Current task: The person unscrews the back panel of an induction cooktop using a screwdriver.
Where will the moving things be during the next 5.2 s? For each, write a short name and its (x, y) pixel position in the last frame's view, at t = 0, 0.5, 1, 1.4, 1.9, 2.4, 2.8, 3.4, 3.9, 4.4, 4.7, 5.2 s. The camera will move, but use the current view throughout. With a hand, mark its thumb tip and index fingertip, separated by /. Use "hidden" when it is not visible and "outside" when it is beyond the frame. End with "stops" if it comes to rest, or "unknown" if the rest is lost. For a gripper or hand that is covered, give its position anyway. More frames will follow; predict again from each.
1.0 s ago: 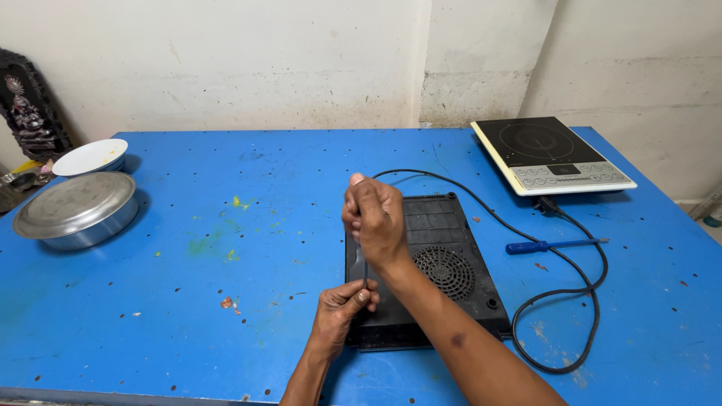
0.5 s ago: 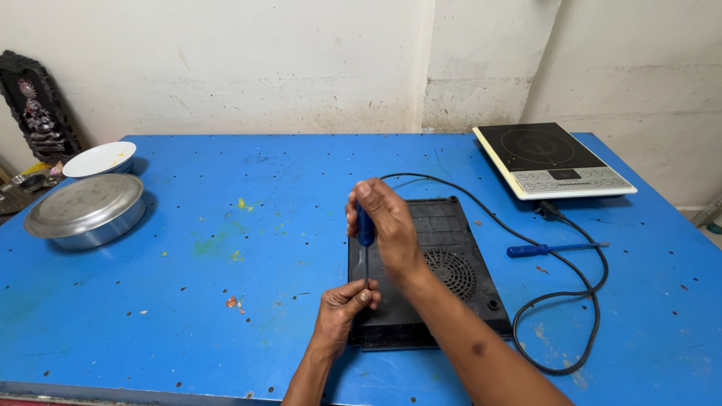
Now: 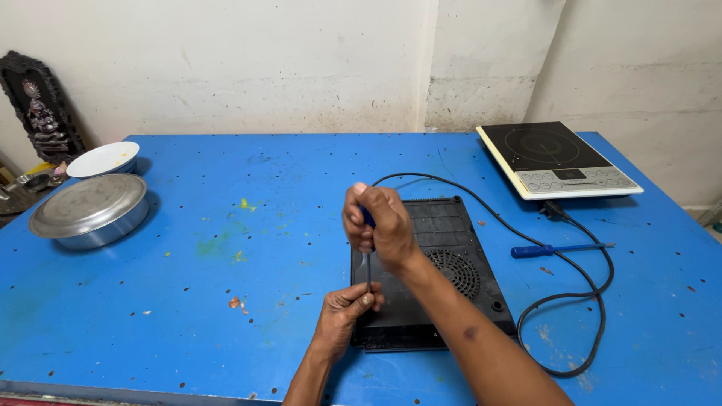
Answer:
right hand: (363, 186)/(365, 223) (359, 188)/(349, 207) (356, 184)/(355, 217) (364, 179)/(360, 213) (359, 177)/(354, 202) (345, 218)/(349, 193) (351, 216)/(343, 200) (348, 217)/(342, 199) (342, 223)/(344, 201) (349, 216)/(342, 199) stops

